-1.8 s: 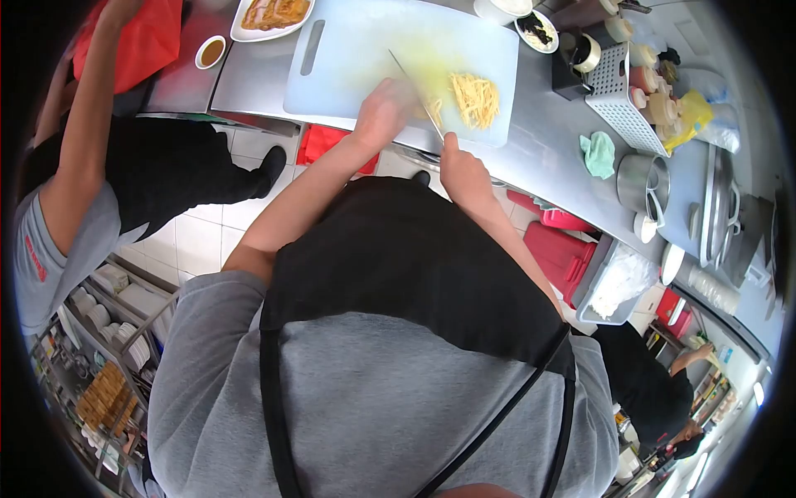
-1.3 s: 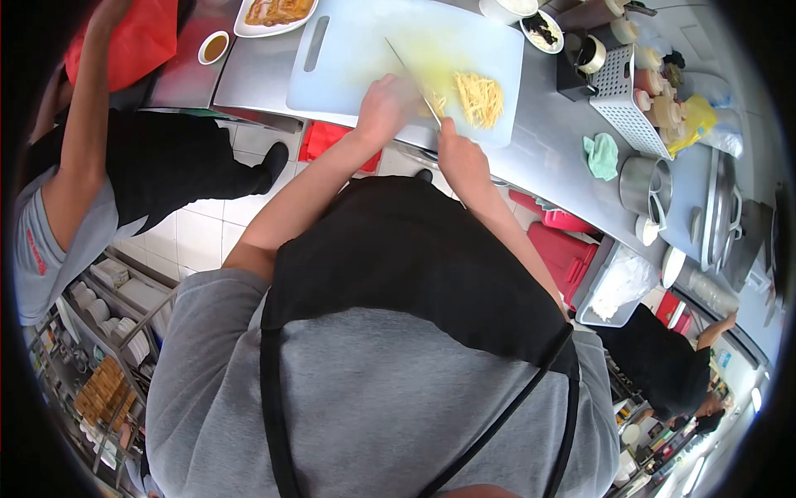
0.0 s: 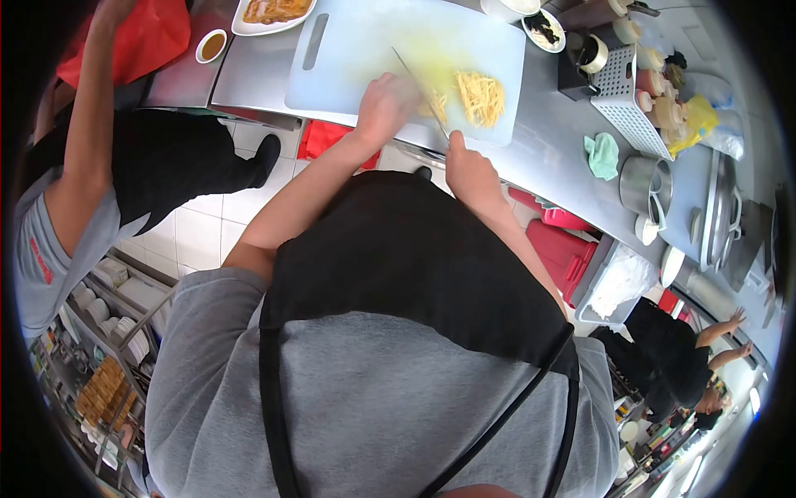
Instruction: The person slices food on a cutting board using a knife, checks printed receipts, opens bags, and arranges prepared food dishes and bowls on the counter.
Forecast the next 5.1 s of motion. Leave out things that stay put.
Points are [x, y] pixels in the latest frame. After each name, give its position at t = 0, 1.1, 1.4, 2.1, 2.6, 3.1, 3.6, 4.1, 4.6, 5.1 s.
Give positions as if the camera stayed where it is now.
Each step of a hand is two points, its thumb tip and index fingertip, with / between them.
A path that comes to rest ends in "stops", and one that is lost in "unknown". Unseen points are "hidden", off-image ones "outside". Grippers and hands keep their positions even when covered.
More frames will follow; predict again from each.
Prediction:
kitchen knife with black handle: [430, 107] [428, 103] [426, 99] [421, 93] [426, 103] [427, 106] [419, 92] [426, 101] [427, 106] [420, 96]
right hand: [448, 151]/[455, 143] [446, 141]/[453, 133] [446, 142]/[454, 136] [441, 137]/[449, 128] [445, 141]/[453, 135] [446, 148]/[454, 143] [441, 133]/[447, 123] [445, 141]/[452, 132] [449, 148]/[454, 144] [442, 137]/[448, 131]

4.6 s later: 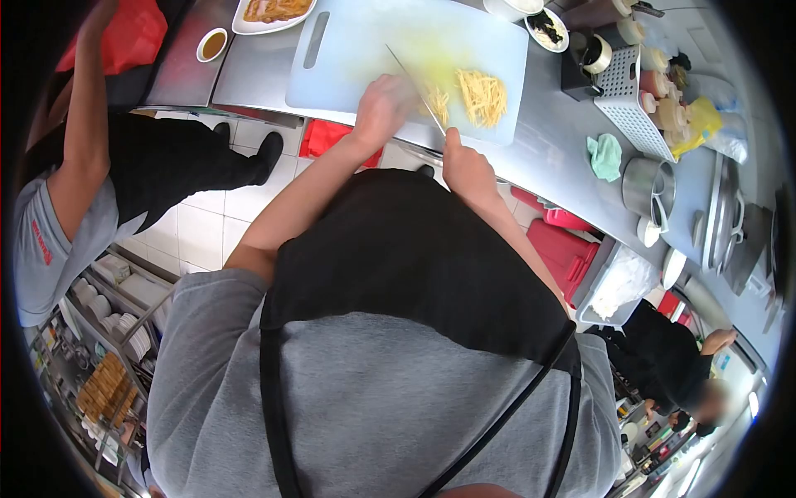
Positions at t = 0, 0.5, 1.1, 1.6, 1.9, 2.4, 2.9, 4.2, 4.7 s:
kitchen knife with black handle: [428, 106] [420, 95] [425, 103] [425, 103] [427, 107] [421, 96] [420, 92] [475, 96] [483, 113]
small bunch of yellow ginger strips: [439, 101] [439, 101] [439, 101] [439, 101] [439, 101] [439, 101] [439, 101] [478, 96] [495, 97]
right hand: [449, 148]/[454, 144] [442, 137]/[448, 131] [445, 144]/[452, 137] [445, 146]/[453, 140] [449, 151]/[455, 144] [444, 137]/[449, 131] [442, 133]/[450, 127] [489, 139]/[499, 133] [507, 151]/[509, 140]

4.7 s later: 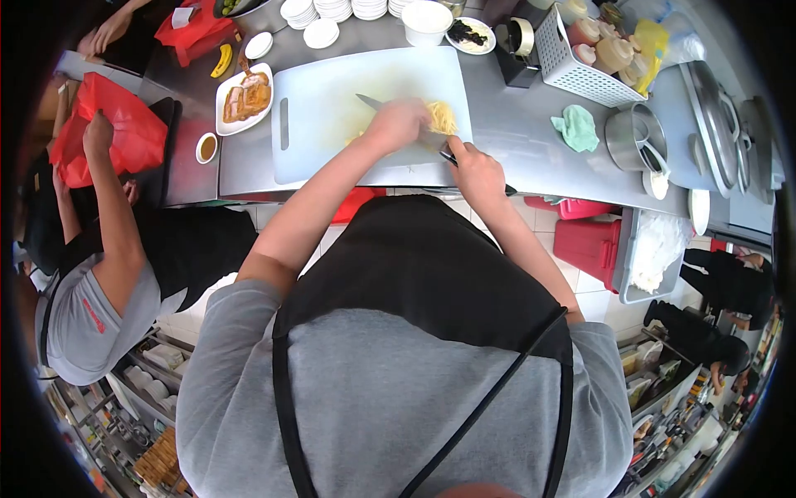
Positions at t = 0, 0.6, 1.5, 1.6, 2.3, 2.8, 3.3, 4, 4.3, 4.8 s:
kitchen knife with black handle: [428, 137] [404, 144] [420, 143] [419, 144] [416, 142] [415, 142] [413, 146] [406, 141] [407, 145] [402, 140]
stack of yellow ginger slices: [356, 137] [356, 137] [381, 136] [380, 137] [384, 137] [386, 135] [377, 137] [367, 141] [363, 142] hidden
small bunch of yellow ginger strips: [434, 118] [418, 122] hidden hidden hidden hidden hidden hidden hidden hidden
left hand: [409, 121]/[424, 122] [345, 137]/[352, 125] [375, 150]/[379, 135] [374, 149]/[377, 135] [389, 151]/[387, 138] [380, 154]/[399, 137] [376, 150]/[383, 140] [386, 144]/[389, 138] stops
right hand: [462, 161]/[459, 150] [431, 173]/[433, 166] [441, 171]/[447, 169] [439, 172]/[447, 168] [438, 175]/[446, 169] [438, 175]/[446, 169] [437, 180]/[439, 166] [431, 177]/[443, 172] [430, 181]/[442, 175] [428, 175]/[439, 168]

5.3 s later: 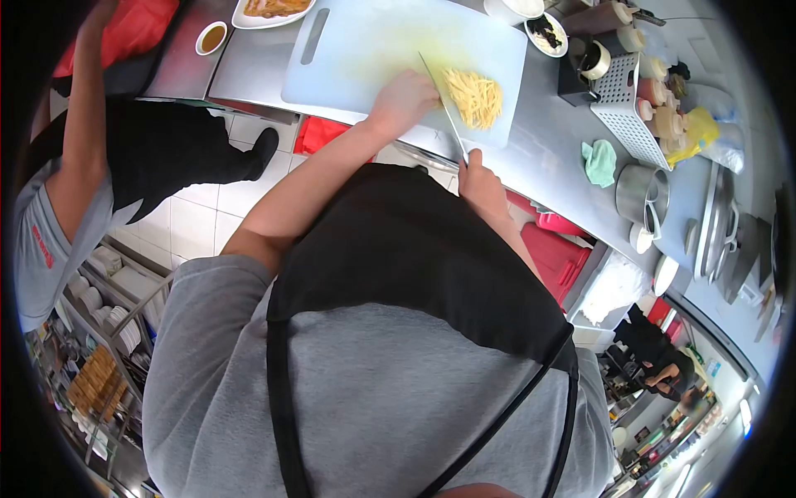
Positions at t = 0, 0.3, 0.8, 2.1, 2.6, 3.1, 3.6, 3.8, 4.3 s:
kitchen knife with black handle: [450, 120] [448, 109] [443, 100] [444, 102] [441, 99] [436, 88] [443, 102] [436, 90] [441, 96]
right hand: [460, 163]/[472, 162] [465, 157]/[473, 154] [454, 144]/[465, 142] [457, 147]/[466, 144] [455, 148]/[465, 145] [450, 130]/[463, 128] [460, 150]/[468, 146] [447, 133]/[460, 130] [454, 139]/[466, 137]

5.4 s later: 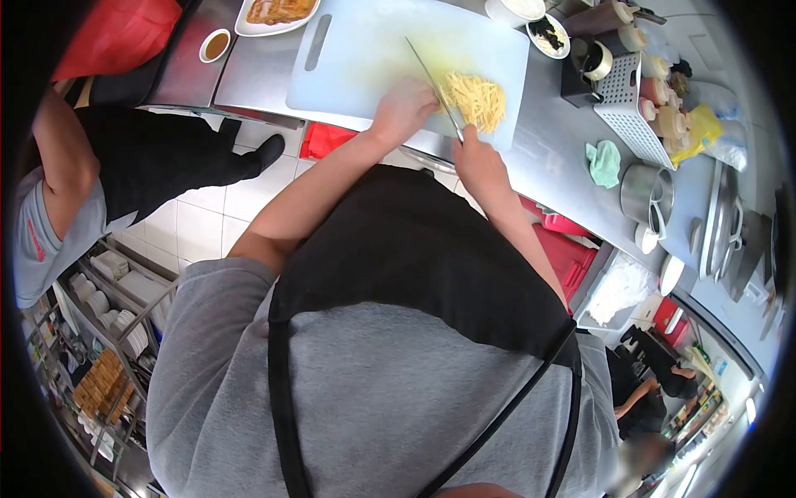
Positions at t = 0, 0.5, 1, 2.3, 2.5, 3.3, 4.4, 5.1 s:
right hand: [459, 145]/[468, 140] [458, 153]/[467, 151] [454, 139]/[466, 136] [462, 157]/[470, 154] [452, 138]/[465, 135] [452, 136]/[465, 134] [447, 131]/[460, 128] [445, 131]/[459, 129]

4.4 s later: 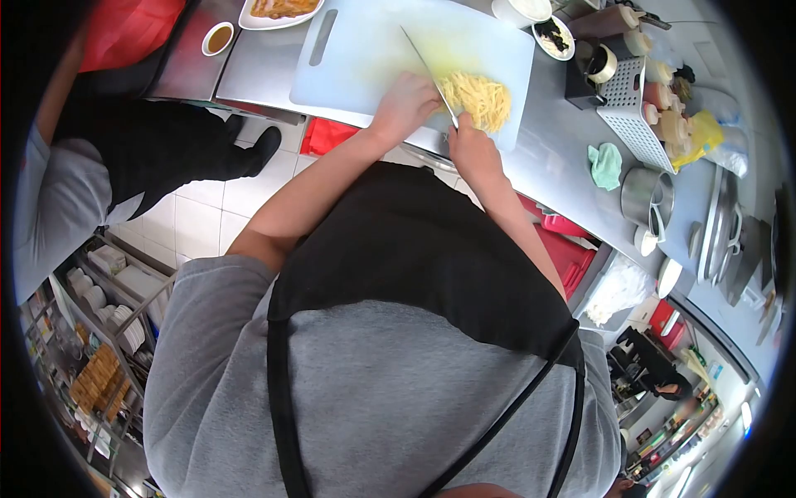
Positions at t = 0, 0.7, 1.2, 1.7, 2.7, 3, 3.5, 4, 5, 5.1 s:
right hand: [452, 130]/[465, 128] [450, 130]/[463, 128] [455, 141]/[468, 140] [453, 143]/[465, 142] [453, 143]/[467, 142] [452, 134]/[464, 132] [454, 148]/[465, 145] [445, 138]/[461, 132] stops

